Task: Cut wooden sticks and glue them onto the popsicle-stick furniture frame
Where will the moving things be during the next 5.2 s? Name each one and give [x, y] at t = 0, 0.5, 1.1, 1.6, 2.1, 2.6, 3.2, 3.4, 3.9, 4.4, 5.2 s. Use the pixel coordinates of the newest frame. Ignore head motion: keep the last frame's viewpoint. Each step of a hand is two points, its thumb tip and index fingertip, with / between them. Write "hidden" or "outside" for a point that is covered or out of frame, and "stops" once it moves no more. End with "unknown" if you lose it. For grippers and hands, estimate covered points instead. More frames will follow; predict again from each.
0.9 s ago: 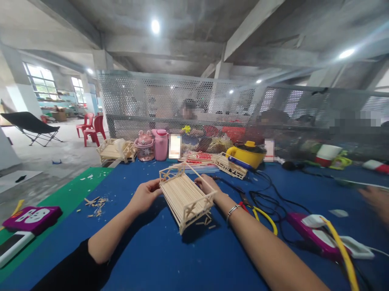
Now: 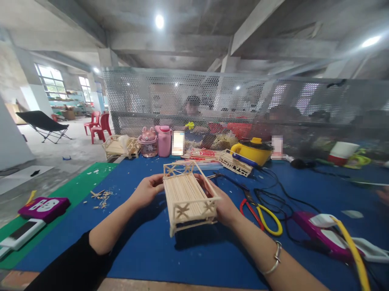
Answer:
popsicle-stick bed frame: [189, 198] [154, 206] [160, 202] [162, 201] [157, 192] [156, 198] [161, 202] [161, 202] [168, 199] stops
blue-handled pliers: [227, 179] [227, 179] [227, 179] [227, 179] [227, 179] hidden hidden hidden [222, 179] [211, 166] [211, 166]
pair of long wooden sticks: hidden [194, 183] [199, 184] [200, 185] [203, 185] [195, 183] [190, 172] [189, 170] [192, 170] stops
long thin wooden stick: hidden [186, 176] [188, 176] [192, 179] [195, 179] [190, 174] [197, 174] [197, 174] [197, 174] [197, 174] hidden
left hand: [170, 185]/[173, 178] [158, 190]/[163, 182] [157, 179]/[156, 171] [165, 235]/[134, 195] [149, 199]/[150, 184] [147, 205]/[148, 190] [149, 211]/[152, 199] [149, 214]/[152, 199] [154, 214]/[159, 194] [148, 184]/[151, 178] [156, 183]/[158, 183]
right hand: [203, 179]/[191, 177] [210, 176]/[203, 182] [205, 183]/[204, 190] [204, 186]/[200, 187] [209, 186]/[204, 186] [207, 182]/[201, 181] [202, 174]/[202, 170] [202, 170]/[202, 167] [226, 180]/[228, 178] [212, 172]/[211, 170] [219, 172]/[220, 176]

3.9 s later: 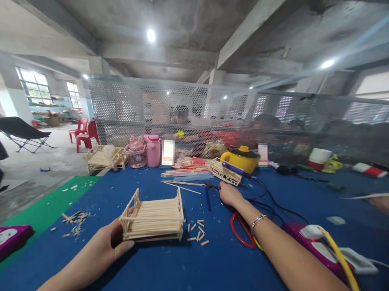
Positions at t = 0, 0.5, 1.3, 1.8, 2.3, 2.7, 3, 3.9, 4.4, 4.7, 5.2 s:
popsicle-stick bed frame: [154, 218] [155, 218] [157, 218] [159, 218] [158, 219] [158, 217] [156, 218] [171, 197] [177, 195] [180, 197] [181, 197]
pair of long wooden sticks: [184, 184] [184, 184] [184, 184] [180, 181] [178, 183] [192, 185] [199, 189] stops
left hand: [135, 240]/[143, 214] [131, 202]/[135, 194] [141, 200]/[144, 199] [139, 199]/[143, 198] [139, 200]/[143, 198] [138, 202]/[143, 199] [138, 205]/[143, 199] [151, 192]/[148, 185] [163, 214]/[159, 203] [168, 217]/[164, 206] [161, 187]/[165, 192]
right hand: [217, 191]/[218, 188] [202, 184]/[201, 180] [209, 183]/[210, 186] [200, 181]/[201, 184] [192, 184]/[193, 183] [210, 185]/[209, 184] [219, 185]/[211, 178] [201, 208]/[200, 206] [185, 239]/[185, 241] [184, 222]/[178, 220] [207, 201]/[203, 194]

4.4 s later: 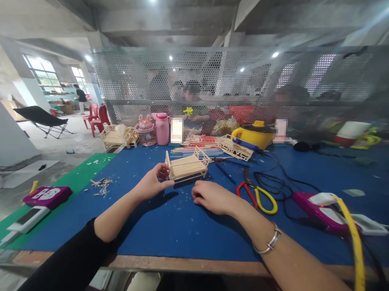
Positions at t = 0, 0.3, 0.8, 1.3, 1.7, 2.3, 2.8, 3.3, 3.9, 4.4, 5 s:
popsicle-stick bed frame: [187, 167] [190, 168] [191, 169] [199, 171] [198, 174] [184, 161] [177, 164] [168, 165] [175, 161] [171, 161] [170, 175]
left hand: [175, 180]/[170, 172] [179, 182]/[175, 174] [172, 158]/[176, 164] [185, 171]/[188, 168] [183, 171]/[187, 174] [158, 152]/[168, 158] [158, 152]/[163, 156] [143, 149]/[161, 154] [170, 163]/[162, 146] [163, 159]/[168, 152] [168, 166]/[176, 161]
right hand: [195, 200]/[195, 202] [194, 186]/[188, 185] [216, 171]/[213, 165] [208, 164]/[209, 167] [209, 163]/[208, 165] [214, 162]/[214, 169] [202, 171]/[203, 178] [188, 177]/[192, 188] [194, 171]/[191, 177] [199, 181]/[193, 172] [186, 190]/[186, 187]

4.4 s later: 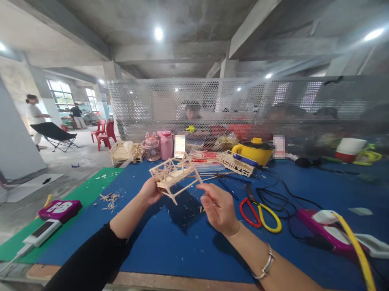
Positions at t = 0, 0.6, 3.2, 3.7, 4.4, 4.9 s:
popsicle-stick bed frame: [175, 176] [174, 191] [187, 183] [185, 179] stops
short wooden stick piece: hidden hidden [188, 195] [175, 193] stops
left hand: [168, 175]/[172, 168] [172, 181]/[180, 177] [176, 198]/[171, 177] [177, 196]/[173, 194] stops
right hand: [202, 196]/[196, 187] [190, 204]/[190, 202] [196, 194]/[196, 194] [178, 190]/[176, 190] [176, 194]/[174, 198] [177, 193]/[179, 197]

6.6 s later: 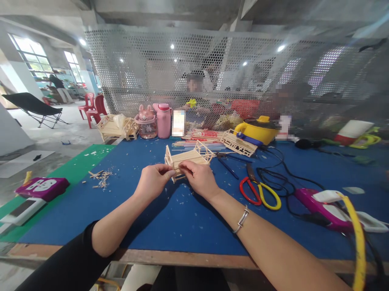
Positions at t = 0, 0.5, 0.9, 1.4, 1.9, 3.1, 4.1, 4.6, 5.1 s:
left hand: [174, 171]/[174, 172] [174, 173]/[175, 141] [180, 169]/[189, 149] [176, 168]/[185, 145] [176, 168]/[187, 147] [177, 167]/[187, 148] [179, 170]/[187, 150] stops
right hand: [181, 169]/[178, 168] [181, 170]/[176, 170] [183, 169]/[180, 170] [200, 162]/[195, 158] [202, 190]/[198, 190] [181, 169]/[181, 171] [185, 170]/[180, 172] [197, 167]/[196, 168] [217, 188]/[217, 188]

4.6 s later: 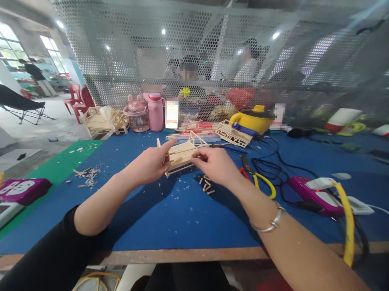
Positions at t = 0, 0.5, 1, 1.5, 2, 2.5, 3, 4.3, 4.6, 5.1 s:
red and yellow scissors: [254, 178] [254, 178] [254, 178] [254, 178] [254, 178] [254, 178] [254, 178] [284, 216] [233, 211] [212, 209]
short wooden stick piece: hidden [208, 176] [207, 176] [171, 164] [173, 163] [171, 163] [181, 167] [199, 160] [198, 161] [200, 166]
left hand: [168, 162]/[179, 140] [168, 164]/[179, 143] [169, 169]/[180, 143] [171, 168]/[177, 143] [172, 166]/[179, 148] [167, 162]/[164, 154] [185, 166]/[185, 163] [204, 162]/[197, 163] [198, 159]/[190, 159] [199, 166]/[195, 165]
right hand: [192, 159]/[191, 161] [213, 180]/[213, 181] [209, 180]/[211, 181] [175, 164]/[170, 167] [175, 163]/[172, 168] [175, 161]/[173, 166] [184, 166]/[180, 172] [261, 210]/[247, 189] [220, 200]/[209, 187] [206, 197]/[194, 189]

